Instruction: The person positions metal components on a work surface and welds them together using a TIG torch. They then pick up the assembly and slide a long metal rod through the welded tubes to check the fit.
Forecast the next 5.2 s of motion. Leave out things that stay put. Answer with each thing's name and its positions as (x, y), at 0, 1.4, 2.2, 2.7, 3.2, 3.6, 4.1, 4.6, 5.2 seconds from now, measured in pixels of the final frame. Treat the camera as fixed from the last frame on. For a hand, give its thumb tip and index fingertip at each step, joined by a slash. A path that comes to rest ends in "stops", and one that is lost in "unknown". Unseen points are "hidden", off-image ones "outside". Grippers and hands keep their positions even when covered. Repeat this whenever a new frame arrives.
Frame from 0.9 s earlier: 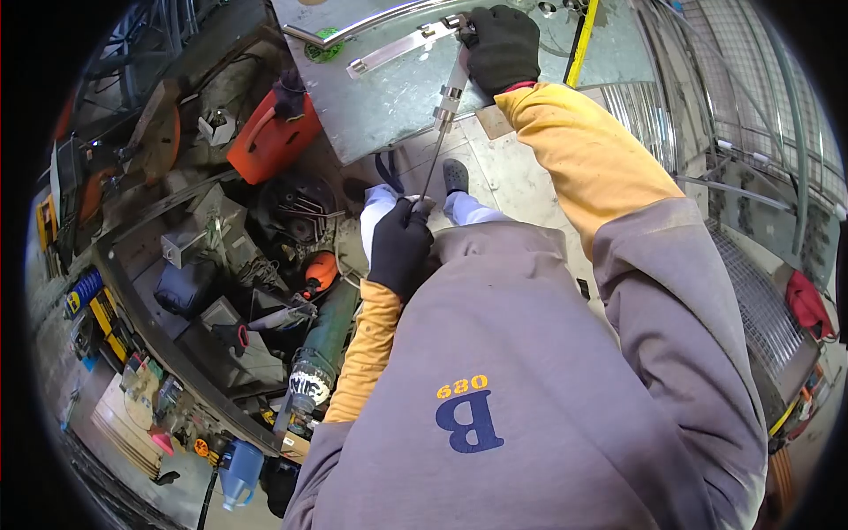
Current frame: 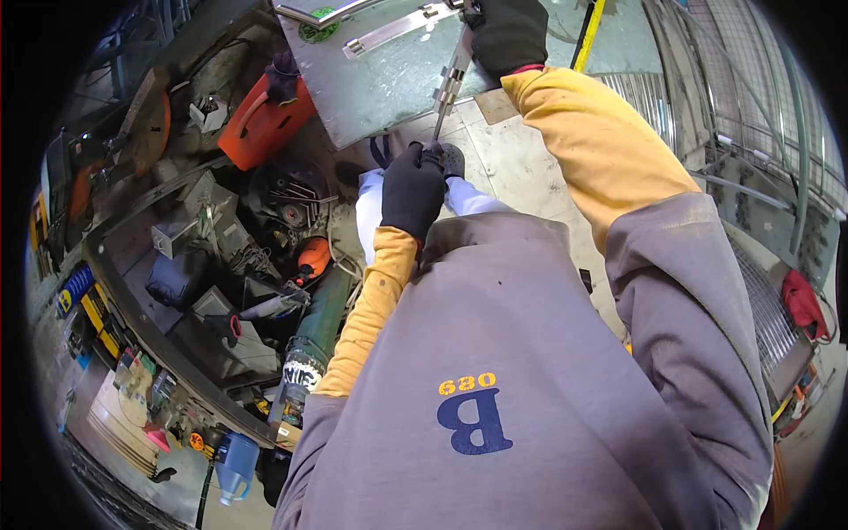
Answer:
long thin metal rod: (441, 118) (439, 124) (389, 178) (424, 157) (399, 165) (396, 178) (414, 170) (424, 148) (428, 132)
flat metal bar with welded tubes: (456, 69) (456, 67) (455, 65) (461, 58) (473, 19) (475, 15) (475, 22) (469, 36) (463, 46)
left hand: (429, 150)/(433, 160) (429, 155)/(432, 167) (385, 223)/(395, 226) (410, 202)/(413, 203) (399, 215)/(407, 212) (397, 227)/(407, 228) (409, 219)/(415, 220) (411, 199)/(412, 201) (414, 177)/(413, 185)
right hand: (472, 10)/(478, 1) (470, 8)/(478, 2) (469, 10)/(476, 4) (466, 5)/(478, 1) outside outside outside outside (467, 2)/outside

